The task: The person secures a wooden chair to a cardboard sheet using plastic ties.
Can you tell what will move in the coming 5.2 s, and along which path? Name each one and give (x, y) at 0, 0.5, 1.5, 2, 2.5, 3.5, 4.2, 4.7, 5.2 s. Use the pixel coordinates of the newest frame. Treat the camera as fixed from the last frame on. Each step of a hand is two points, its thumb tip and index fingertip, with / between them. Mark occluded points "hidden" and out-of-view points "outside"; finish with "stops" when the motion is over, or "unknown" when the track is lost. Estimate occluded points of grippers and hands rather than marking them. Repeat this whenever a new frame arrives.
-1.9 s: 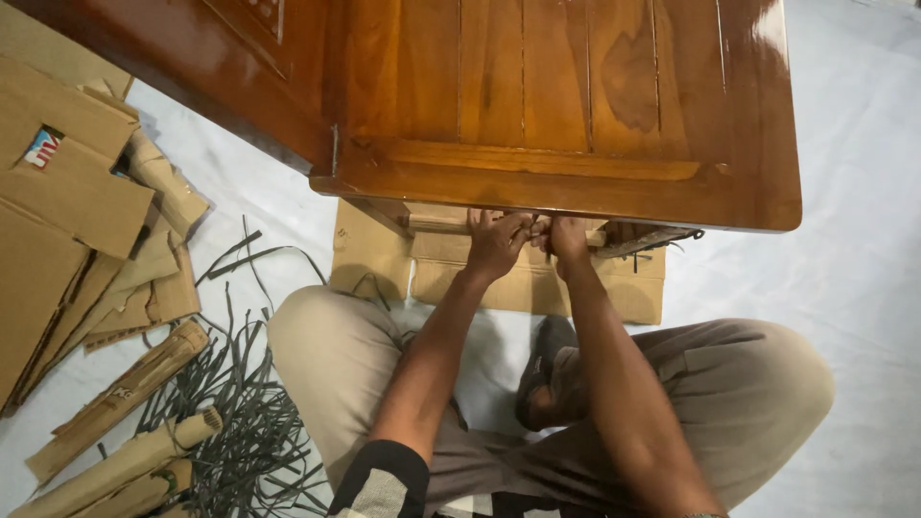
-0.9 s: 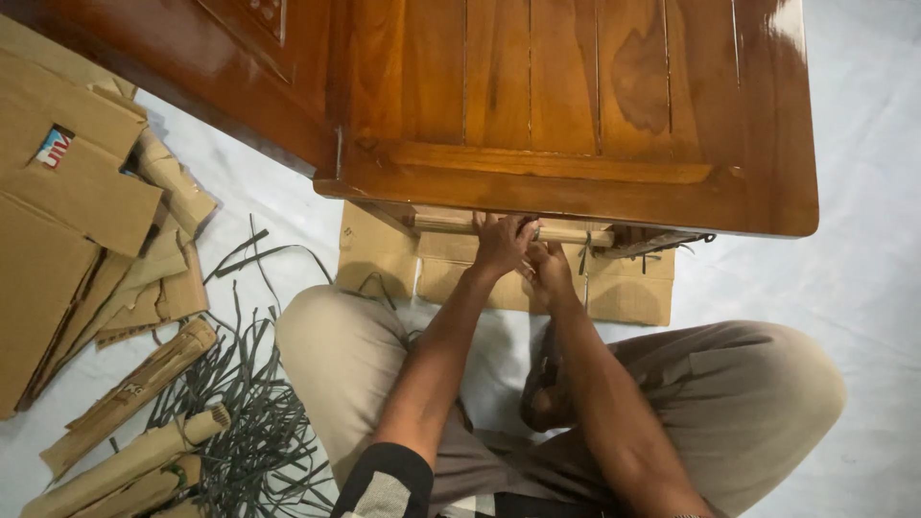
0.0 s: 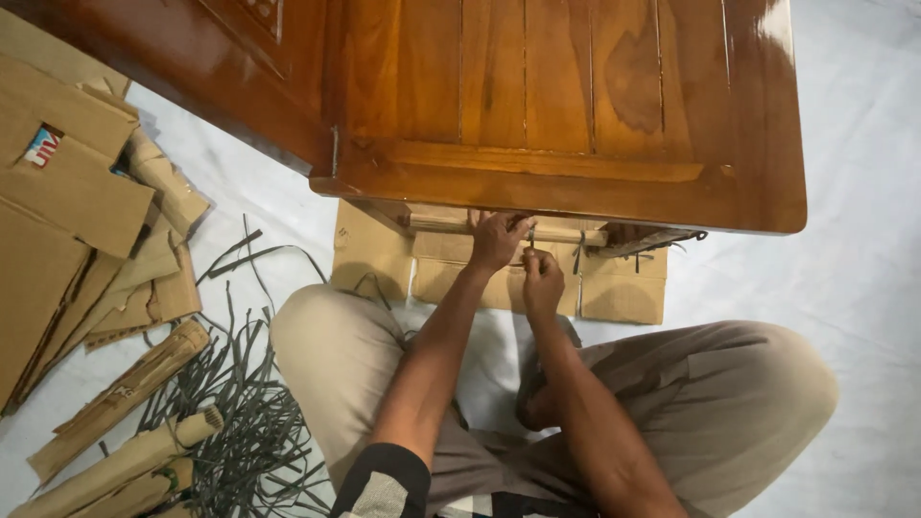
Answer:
left hand: (533, 225)/(532, 220) (534, 230)/(535, 223) (538, 243)/(537, 238) (534, 240)/(535, 235) (530, 237)/(536, 232) (525, 247)/(524, 238) (534, 232)/(529, 229) (516, 209)/(519, 216) (518, 206)/(518, 215)
right hand: (531, 252)/(525, 256) (529, 250)/(526, 254) (546, 237)/(543, 236) (537, 244)/(535, 249) (536, 244)/(532, 249) (546, 239)/(541, 249) (550, 239)/(548, 251) (542, 244)/(542, 246) (541, 251)/(539, 258)

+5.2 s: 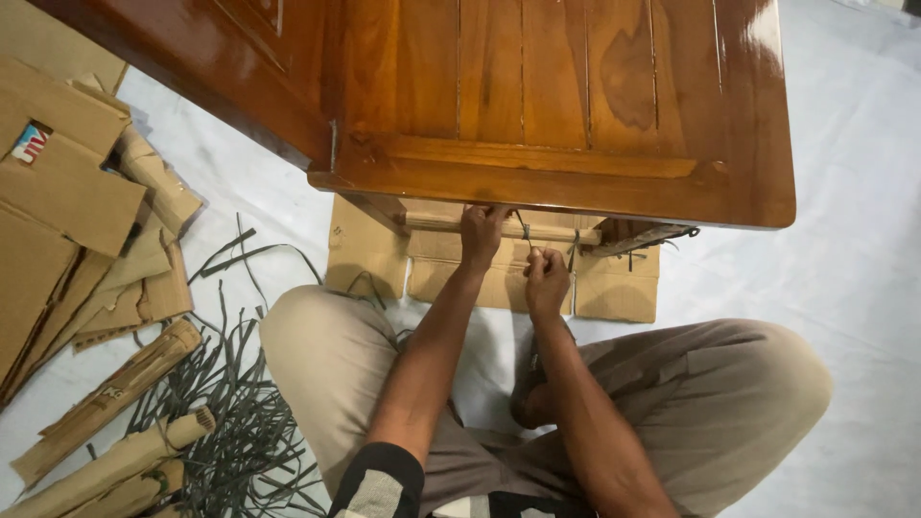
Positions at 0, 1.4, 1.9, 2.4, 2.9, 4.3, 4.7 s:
left hand: (512, 203)/(512, 212) (523, 235)/(523, 220) (526, 232)/(525, 223) (526, 230)/(527, 226) (523, 231)/(528, 225) (517, 218)/(515, 220) (518, 219)/(515, 221)
right hand: (536, 248)/(533, 254) (529, 234)/(527, 237) (534, 233)/(541, 236) (531, 236)/(529, 228) (529, 237)/(528, 236) (522, 249)/(526, 254) (527, 258)/(528, 265)

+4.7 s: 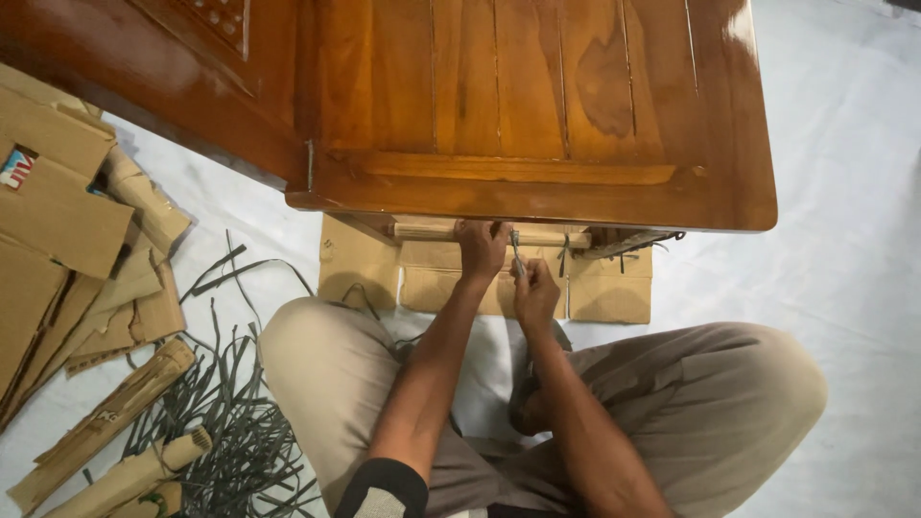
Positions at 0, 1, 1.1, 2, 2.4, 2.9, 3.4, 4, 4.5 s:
varnished wooden chair: (465, 114) (465, 114) (465, 114) (487, 90) (488, 91) (525, 70) (541, 50) (571, 58) (522, 64)
left hand: (509, 225)/(506, 227) (496, 223)/(500, 222) (492, 224)/(496, 222) (392, 218)/(358, 227) (390, 216)/(363, 205) (412, 226)/(385, 203) (406, 223)/(386, 190) (422, 253)/(396, 220) (391, 300)/(391, 279)
right hand: (518, 263)/(520, 270) (533, 282)/(533, 287) (542, 271)/(539, 282) (621, 235)/(663, 244) (619, 235)/(655, 229) (657, 206)/(695, 193) (604, 235)/(611, 239) (473, 306)/(479, 305) (410, 327)/(419, 328)

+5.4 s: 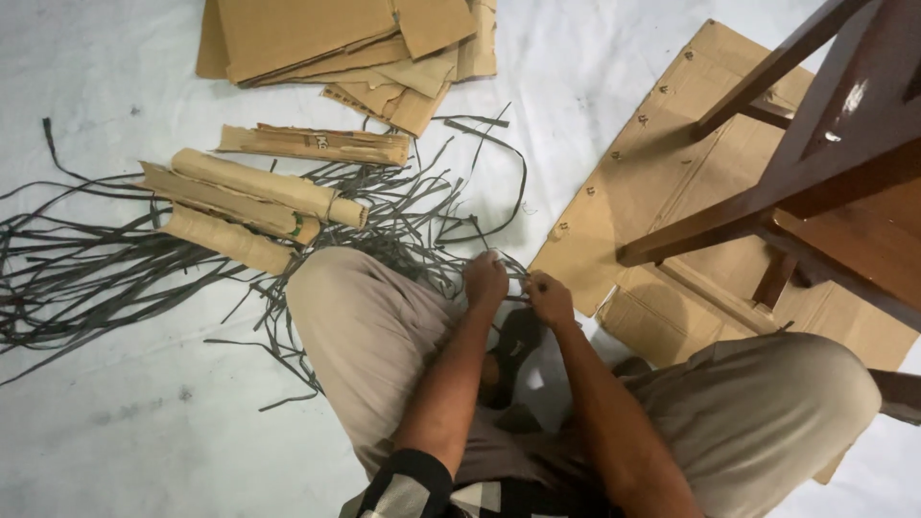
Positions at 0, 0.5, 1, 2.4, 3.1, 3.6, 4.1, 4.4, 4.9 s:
black plastic tie: (517, 282) (524, 239) (546, 240) (734, 340) (699, 368) (679, 343) (676, 342) (678, 350) (723, 313)
left hand: (496, 261)/(498, 259) (520, 229)/(523, 216) (527, 210)/(502, 193) (747, 329)/(751, 322) (727, 316)/(758, 310) (722, 313)/(722, 308) (733, 310)/(714, 301) (732, 311)/(721, 297) (733, 310)/(727, 302)
right hand: (522, 285)/(527, 285) (541, 247)/(532, 244) (556, 247)/(550, 254) (756, 349)/(744, 349) (718, 378)/(712, 388) (751, 335)/(740, 326) (725, 331)/(732, 331) (735, 335)/(731, 322) (763, 325)/(744, 327)

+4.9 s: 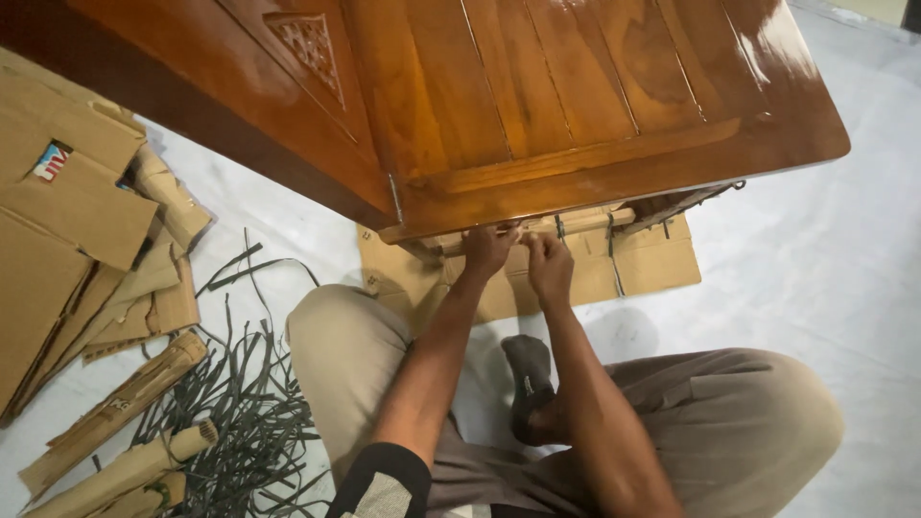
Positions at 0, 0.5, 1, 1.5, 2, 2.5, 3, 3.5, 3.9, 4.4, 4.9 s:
left hand: (518, 232)/(513, 227) (521, 230)/(520, 234) (521, 230)/(513, 236) (519, 229)/(516, 234) (522, 230)/(514, 238) (519, 231)/(516, 228) (514, 227)/(514, 223) (519, 233)/(517, 229) (519, 237)/(523, 231) (523, 239)/(526, 236) (527, 241)/(531, 237)
right hand: (533, 236)/(526, 246) (533, 219)/(535, 224) (565, 207)/(539, 221) (534, 246)/(539, 238) (525, 246)/(530, 242) (522, 249)/(520, 263) (530, 255)/(523, 258) (528, 254)/(526, 256) (525, 259)/(520, 250) (519, 250)/(514, 244) (532, 242)/(541, 239)

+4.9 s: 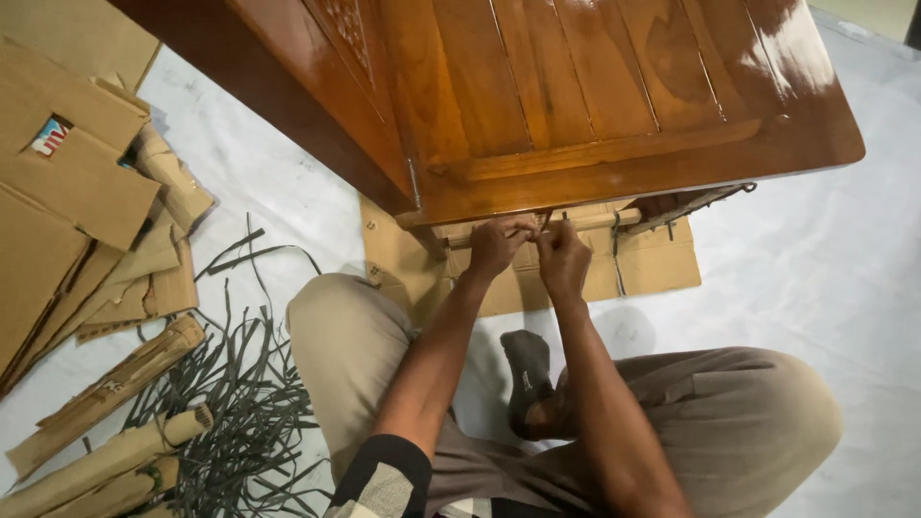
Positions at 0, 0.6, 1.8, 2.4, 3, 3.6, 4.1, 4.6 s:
left hand: (531, 234)/(535, 230) (531, 233)/(534, 227) (525, 241)/(523, 240) (529, 238)/(522, 235) (523, 216)/(516, 216) (502, 218)/(505, 220) (508, 216)/(514, 217) (524, 225)/(523, 229)
right hand: (537, 235)/(546, 232) (535, 239)/(536, 240) (541, 245)/(540, 245) (542, 240)/(541, 239) (540, 241)/(541, 236) (541, 246)/(539, 246) (538, 253)/(541, 253) (532, 237)/(527, 232)

